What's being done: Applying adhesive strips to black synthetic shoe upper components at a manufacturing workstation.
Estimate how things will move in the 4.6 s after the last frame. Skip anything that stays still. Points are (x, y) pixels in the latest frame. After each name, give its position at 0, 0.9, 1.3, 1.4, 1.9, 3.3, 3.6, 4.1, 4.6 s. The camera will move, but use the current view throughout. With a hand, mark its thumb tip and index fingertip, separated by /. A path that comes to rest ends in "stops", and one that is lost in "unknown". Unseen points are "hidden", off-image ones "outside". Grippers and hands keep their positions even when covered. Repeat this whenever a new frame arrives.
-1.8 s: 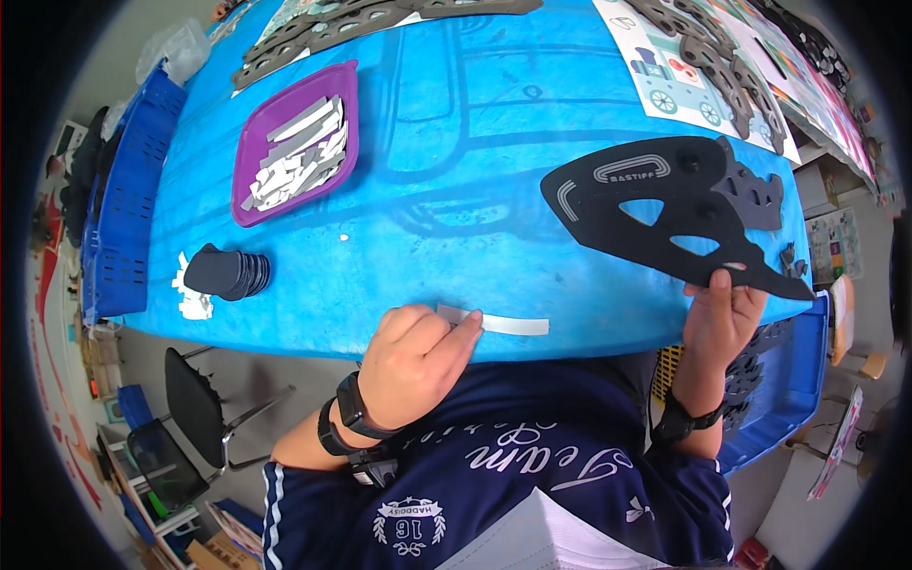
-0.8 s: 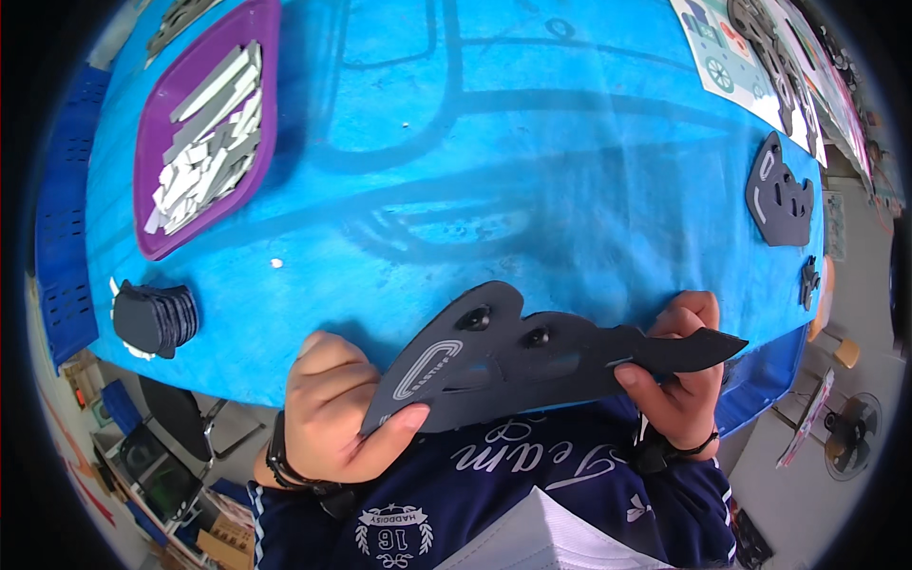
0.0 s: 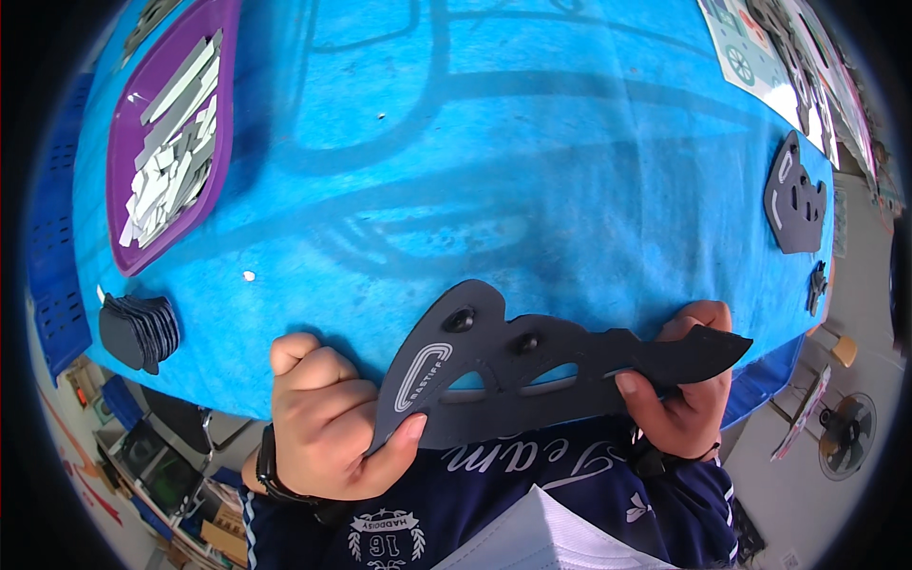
black shoe upper panel: (534, 370) (584, 439) (721, 354) (590, 294) (497, 311) (469, 309) stops
long grey-and-white strip: hidden hidden hidden (625, 289) (506, 322) hidden hidden hidden hidden
oval black-and-white fabric patch: (123, 333) (123, 333) (123, 333) (123, 350) (76, 443) (470, 361) (476, 363) (461, 349) (463, 325)
left hand: (411, 415)/(392, 414) (459, 471)/(422, 446) (177, 385)/(112, 324) (156, 360)/(112, 298) unknown
right hand: (615, 373)/(638, 362) (581, 461)/(606, 372) (727, 315)/(753, 318) (651, 324)/(673, 316) (567, 365)/(648, 268) (586, 387)/(553, 368) (590, 388)/(560, 366) (540, 405)/(540, 353) (527, 357)/(520, 306)

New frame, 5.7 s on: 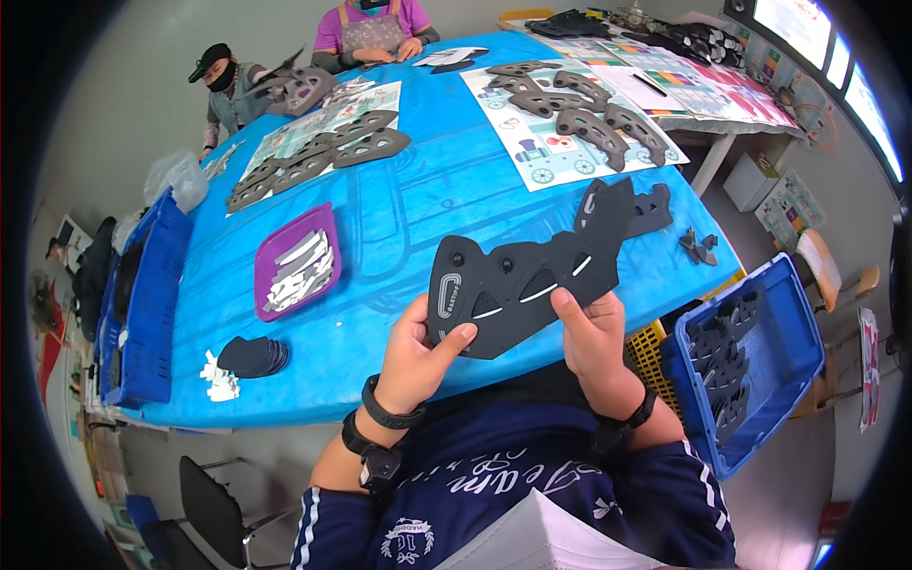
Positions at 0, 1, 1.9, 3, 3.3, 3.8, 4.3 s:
black shoe upper panel: (530, 282) (618, 212) stops
left hand: (472, 323)/(465, 295) (392, 306)/(373, 277) (393, 313)/(375, 284) (401, 314)/(385, 284) (413, 322)/(398, 290) (422, 324)/(409, 291) (418, 311)/(406, 282)
right hand: (563, 287)/(553, 267) (621, 213)/(605, 210) (661, 165)/(657, 151) (573, 120)/(558, 80) (599, 153)/(609, 139) (618, 162)/(630, 140) (605, 166)/(618, 141)

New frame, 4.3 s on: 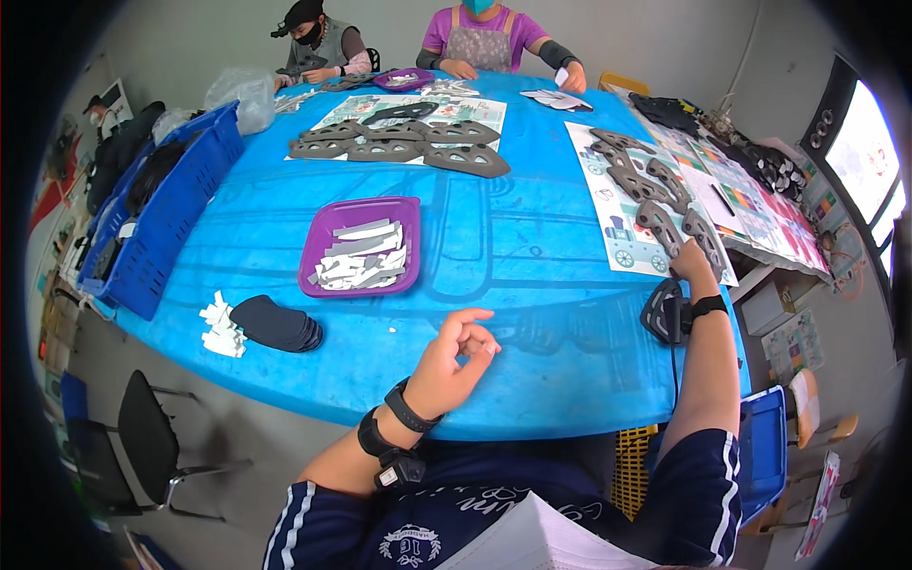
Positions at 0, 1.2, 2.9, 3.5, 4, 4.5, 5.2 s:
black shoe upper panel: (661, 228) (557, 355) (600, 314) (603, 309) (604, 306) (603, 305) (614, 302)
grey-backed shoe upper panel: (467, 160) (467, 160) (448, 164) (633, 235) stops
grey-backed shoe upper panel: (462, 134) (462, 134) (462, 134) (462, 134) (469, 134) (469, 137) (542, 123)
grey-backed shoe upper panel: (395, 131) (395, 131) (395, 131) (395, 131) (395, 131) (395, 131) (639, 182)
left hand: (490, 347)/(487, 314) (469, 338)/(470, 315) (485, 178)/(474, 176) (589, 162)/(586, 141) (484, 156)/(471, 140) (479, 149)/(459, 142) (610, 199)/(621, 188)
right hand: (667, 263)/(684, 244) (590, 380)/(601, 361) (590, 379)/(595, 353) (595, 382)/(603, 355) (595, 383)/(602, 353) (594, 386)/(604, 351) (602, 379)/(609, 351)

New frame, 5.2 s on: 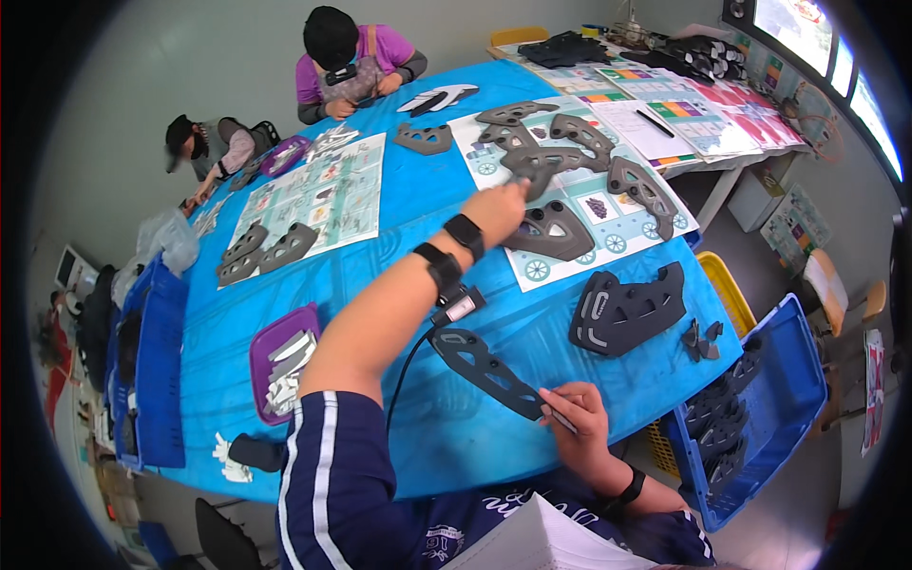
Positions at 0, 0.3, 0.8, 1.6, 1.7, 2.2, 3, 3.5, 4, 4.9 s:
black shoe upper panel: (494, 375) (494, 376) (499, 368) (509, 363) (509, 361) (502, 363) (501, 359) (404, 449) stops
grey-backed shoe upper panel: (530, 171) (505, 168) (523, 215) stops
left hand: (508, 200)/(518, 181) (482, 200)/(506, 164) (347, 277)/(350, 250) (289, 372)/(290, 359) (288, 372)/(290, 354) (281, 386)/(280, 375) (443, 459)/(440, 449) (377, 480)/(373, 437) (393, 484)/(373, 440) (390, 472)/(381, 460)
right hand: (546, 413)/(537, 393) (552, 410)/(544, 392) (551, 406)/(550, 387) (564, 391)/(559, 373) (565, 391)/(559, 373) (562, 393)/(556, 377) (562, 398)/(559, 380) (506, 453)/(491, 432) (487, 463)/(497, 455) (478, 471)/(486, 457)

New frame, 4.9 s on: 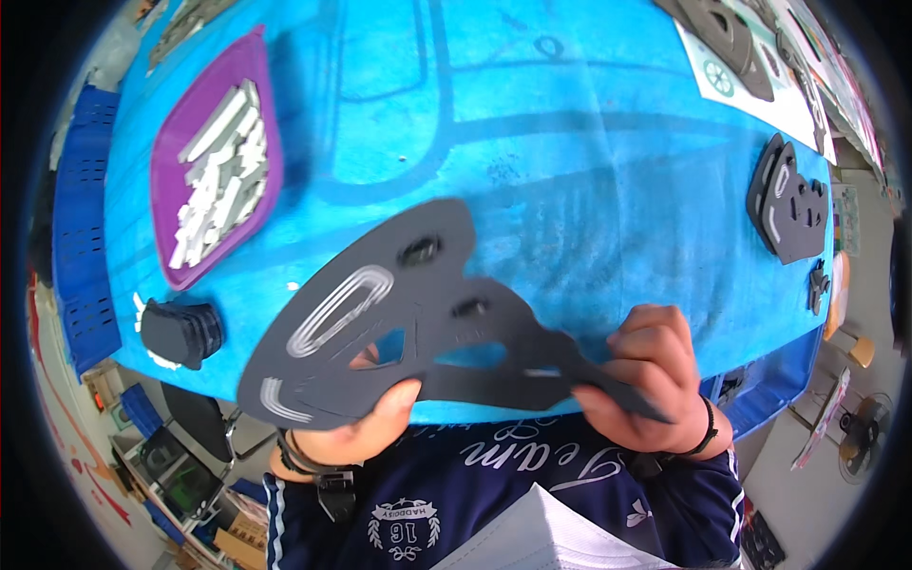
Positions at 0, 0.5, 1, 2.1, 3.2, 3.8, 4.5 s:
black shoe upper panel: (435, 335) (798, 230) (693, 215) (776, 242) (527, 400) (499, 348) (522, 340)
left hand: (408, 382)/(389, 355) (227, 241)/(218, 199) (232, 125)/(224, 117) (512, 408)/(537, 343) (425, 458)/(390, 393) (423, 397)/(383, 390) (433, 395)/(397, 397)
right hand: (566, 388)/(592, 370) (778, 321)/(786, 305) (723, 288)/(728, 279) (770, 377)/(794, 348) (634, 389)/(628, 378) (608, 338)/(607, 322) (629, 326)/(633, 307)

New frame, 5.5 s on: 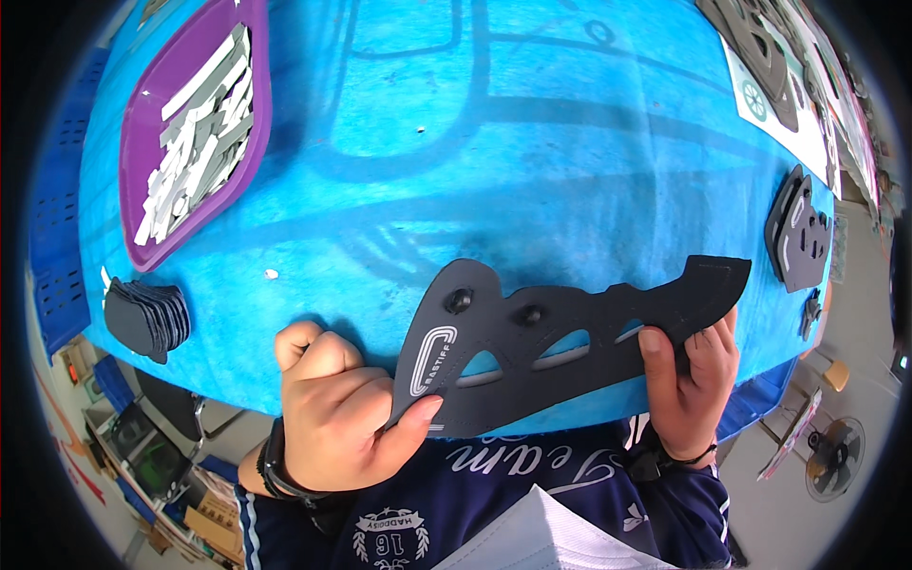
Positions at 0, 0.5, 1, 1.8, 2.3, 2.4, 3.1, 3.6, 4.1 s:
black shoe upper panel: (549, 349) (551, 351) (679, 351) (559, 302) stops
long grey-and-white strip: (549, 362) (572, 368) (600, 453) outside outside outside hidden hidden hidden
oval black-and-white fabric patch: (131, 318) (131, 318) (131, 318) (114, 314) (146, 441) (299, 498) (564, 355) (549, 360) (551, 350)
left hand: (427, 401)/(386, 410) (431, 405)/(388, 408) (346, 428)/(255, 372) (142, 344)/(105, 275) unknown
right hand: (640, 330)/(650, 314) (627, 360)/(653, 326) (658, 398)/(690, 391) unknown

